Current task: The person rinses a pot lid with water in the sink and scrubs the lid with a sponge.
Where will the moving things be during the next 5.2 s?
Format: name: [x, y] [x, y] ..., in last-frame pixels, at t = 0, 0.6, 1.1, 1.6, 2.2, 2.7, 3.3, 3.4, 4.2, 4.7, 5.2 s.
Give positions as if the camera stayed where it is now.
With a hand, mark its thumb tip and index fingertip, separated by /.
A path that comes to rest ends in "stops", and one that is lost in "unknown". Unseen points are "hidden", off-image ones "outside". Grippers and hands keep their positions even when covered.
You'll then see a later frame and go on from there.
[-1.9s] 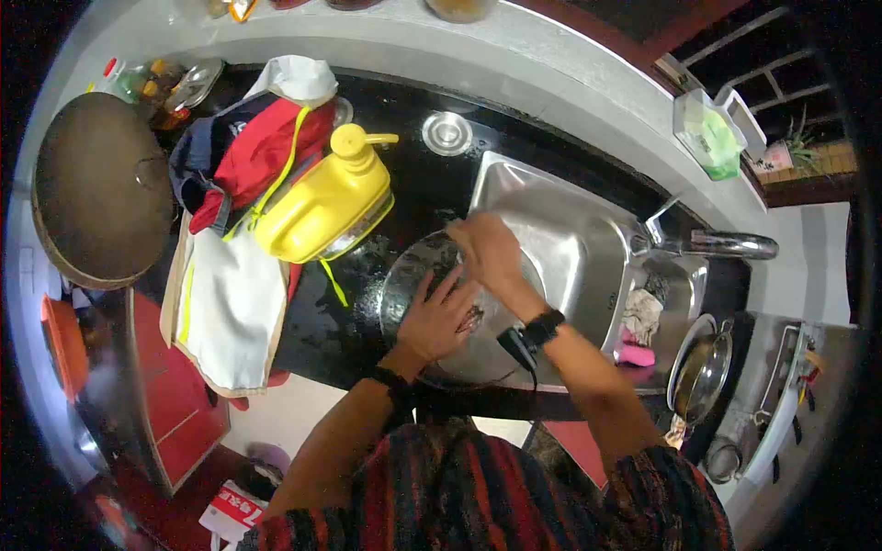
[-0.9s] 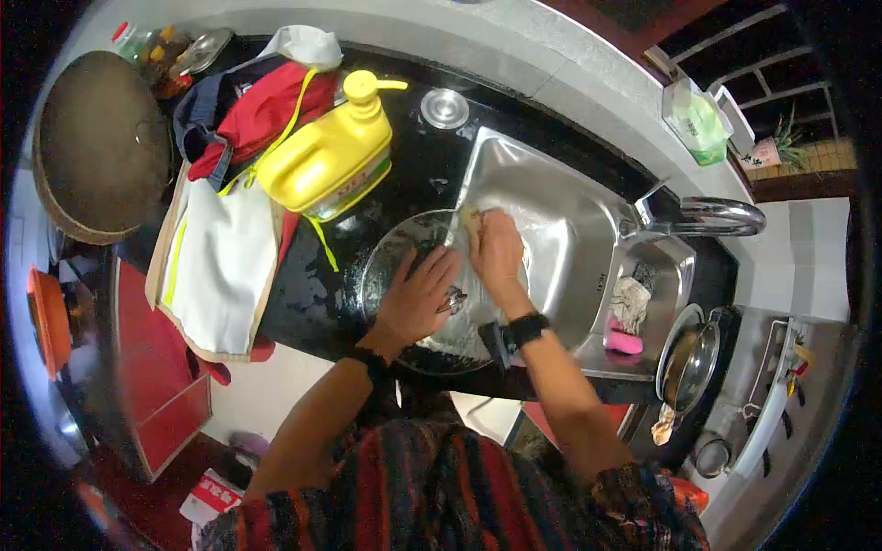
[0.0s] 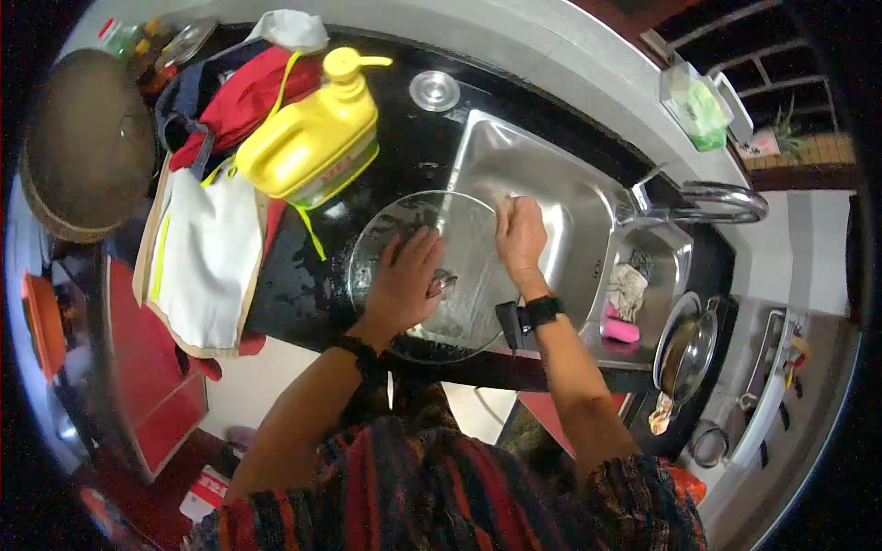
round glass pot lid: [430, 277] [438, 277] [439, 277] [437, 277] [435, 276] [434, 276] [433, 277] [433, 276] [436, 259] stops
small beige sponge: [507, 207] [503, 285] [514, 298] [520, 279] [522, 263] [459, 204] [486, 249] [465, 303] [479, 226] [494, 251] [479, 293]
left hand: [433, 285]/[440, 239] [431, 283]/[440, 239] [431, 286]/[440, 239] [432, 286]/[440, 240] [433, 283]/[438, 239] [436, 285]/[441, 242] [434, 284]/[439, 242] [435, 283]/[440, 241] [437, 262]/[434, 216] [435, 270]/[439, 225] [436, 269]/[441, 227]
right hand: [497, 218]/[507, 216] [494, 292]/[507, 287] [512, 299]/[515, 296] [518, 277]/[524, 274] [522, 268]/[528, 260] [459, 210]/[464, 200] [483, 253]/[491, 247] [468, 301]/[474, 291] [474, 236]/[484, 229] [487, 259]/[498, 258] [474, 299]/[482, 290]

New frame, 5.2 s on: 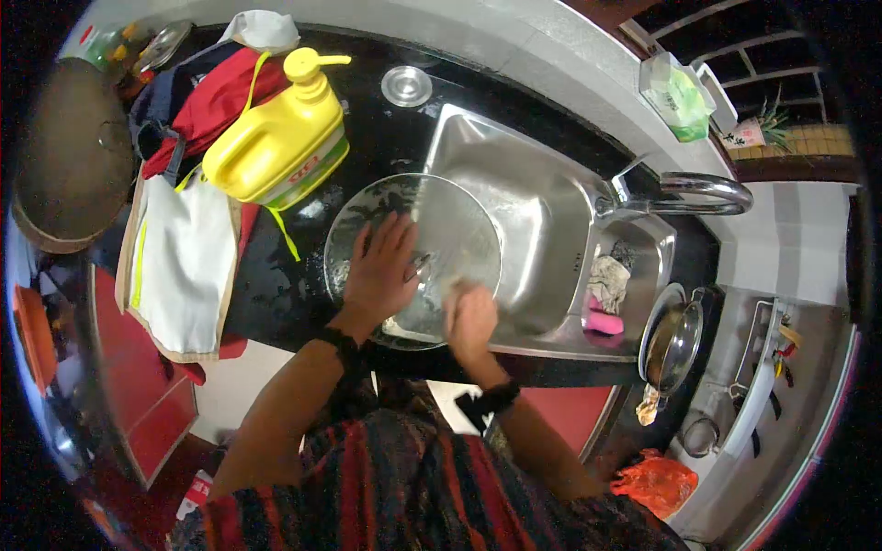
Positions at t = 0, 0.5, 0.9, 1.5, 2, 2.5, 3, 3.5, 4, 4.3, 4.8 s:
small beige sponge: [455, 289] [451, 289] [442, 288] [462, 261] [497, 239] [492, 218] [453, 202] [433, 194] [449, 190] [522, 284] [486, 195]
left hand: [409, 267]/[413, 224] [412, 269]/[413, 225] [410, 268]/[412, 223] [409, 270]/[412, 218] [411, 265]/[412, 224] [408, 272]/[413, 225] [410, 268]/[411, 225] [420, 274]/[413, 226] [435, 282]/[432, 236] [430, 279]/[433, 235] [417, 298]/[422, 262]
right hand: [450, 296]/[458, 286] [457, 291]/[468, 282] [453, 283]/[460, 277] [457, 267]/[464, 262] [492, 250]/[503, 245] [487, 221]/[499, 219] [460, 207]/[457, 199] [445, 201]/[439, 188] [457, 196]/[453, 183] [514, 284]/[522, 278] [479, 198]/[479, 188]

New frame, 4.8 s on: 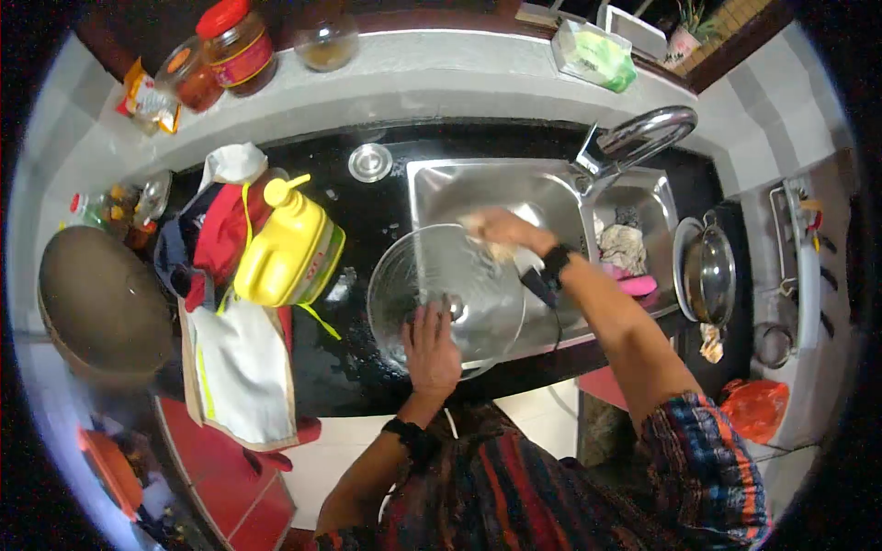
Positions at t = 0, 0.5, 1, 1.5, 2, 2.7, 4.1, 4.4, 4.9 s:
round glass pot lid: [446, 302] [444, 282] [416, 290] [419, 300] [416, 306] stops
small beige sponge: [473, 225] [487, 225] [436, 218] [438, 220] [425, 246] [432, 287] [450, 256] [457, 319] [484, 287]
left hand: [447, 334]/[439, 302] [458, 293]/[450, 274] [423, 293]/[392, 269] [433, 302]/[419, 275] [423, 311]/[413, 277] [422, 309]/[409, 270] stops
right hand: [467, 230]/[464, 221] [483, 231]/[486, 219] [435, 228]/[440, 212] [449, 231]/[446, 222] [431, 250]/[436, 246] [436, 291]/[439, 283] [449, 261]/[454, 255] [459, 318]/[462, 307] [480, 288]/[485, 282]

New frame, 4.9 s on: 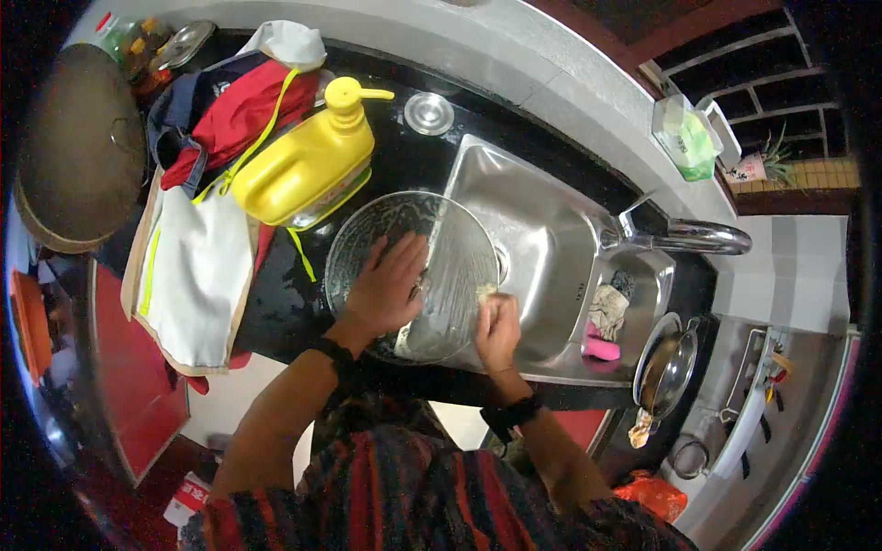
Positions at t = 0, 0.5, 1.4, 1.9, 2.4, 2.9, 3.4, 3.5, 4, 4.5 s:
small beige sponge: [487, 293] [493, 268] [442, 261] [437, 279] [452, 311] [481, 315] [496, 272] [481, 229] [482, 225] [493, 239]
right hand: [483, 293]/[489, 289] [495, 271]/[499, 266] [444, 271]/[453, 263] [435, 288]/[444, 278] [460, 306]/[470, 300] [480, 313]/[488, 308] [497, 275]/[503, 271] [482, 233]/[485, 227] [483, 226]/[487, 218] [498, 240]/[501, 234]

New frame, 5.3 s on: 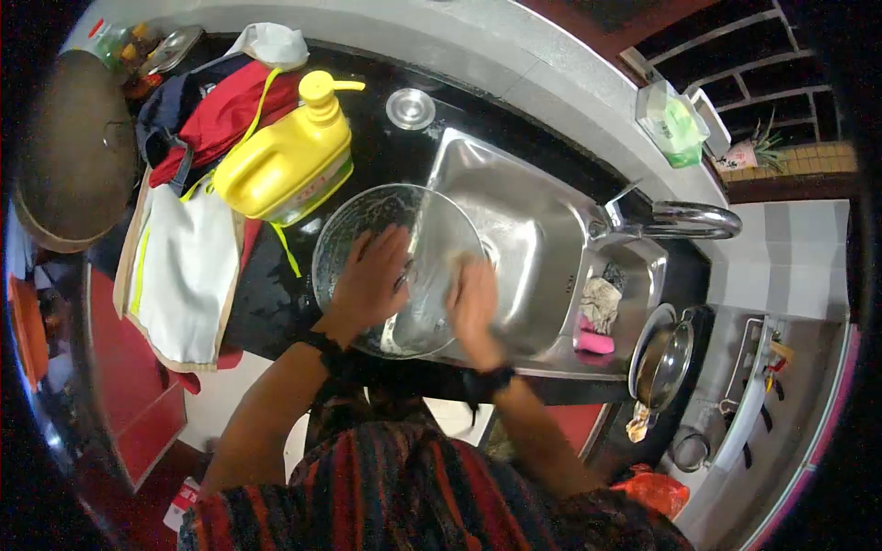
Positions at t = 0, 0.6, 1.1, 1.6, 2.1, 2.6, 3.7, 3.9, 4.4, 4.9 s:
round glass pot lid: [400, 271] [397, 271] [395, 270] [395, 268] [397, 269] [399, 272] [406, 296] [405, 285] [400, 279] [395, 281]
small beige sponge: [459, 263] [467, 298] [490, 267] [485, 225] [492, 258] [492, 257] [458, 215] [444, 195] [450, 205] [448, 217]
right hand: [456, 273]/[462, 261] [467, 304]/[473, 297] [486, 267]/[496, 266] [485, 239]/[486, 225] [492, 259]/[498, 248] [489, 259]/[498, 257] [446, 227]/[452, 222] [441, 197]/[454, 192] [444, 213]/[455, 210] [444, 217]/[456, 224]

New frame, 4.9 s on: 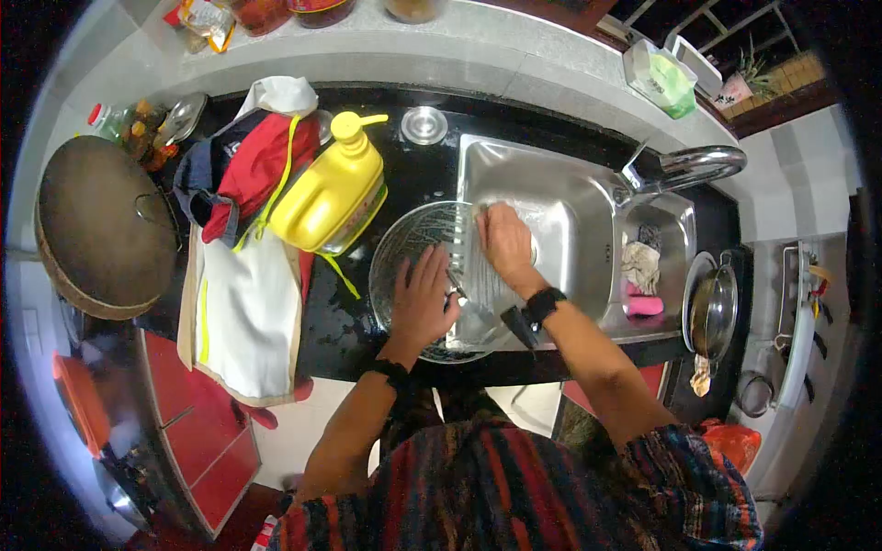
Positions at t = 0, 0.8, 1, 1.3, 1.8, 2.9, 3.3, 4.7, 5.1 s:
small beige sponge: [482, 215] [466, 254] [456, 232] [455, 238] [461, 259] [502, 206] [527, 278] [532, 268] [508, 281]
left hand: [452, 294]/[444, 250] [451, 295]/[443, 256] [451, 295]/[443, 256] [450, 294]/[442, 254] [446, 284]/[437, 248] [467, 299]/[453, 253] [473, 289]/[456, 246] [472, 289]/[463, 252] [471, 292]/[463, 252]
right hand: [479, 216]/[491, 219] [465, 260]/[476, 255] [458, 239]/[469, 236] [452, 242]/[463, 238] [465, 267]/[473, 258] [497, 205]/[504, 203] [520, 279]/[527, 277] [524, 265]/[529, 257] [503, 284]/[510, 286]

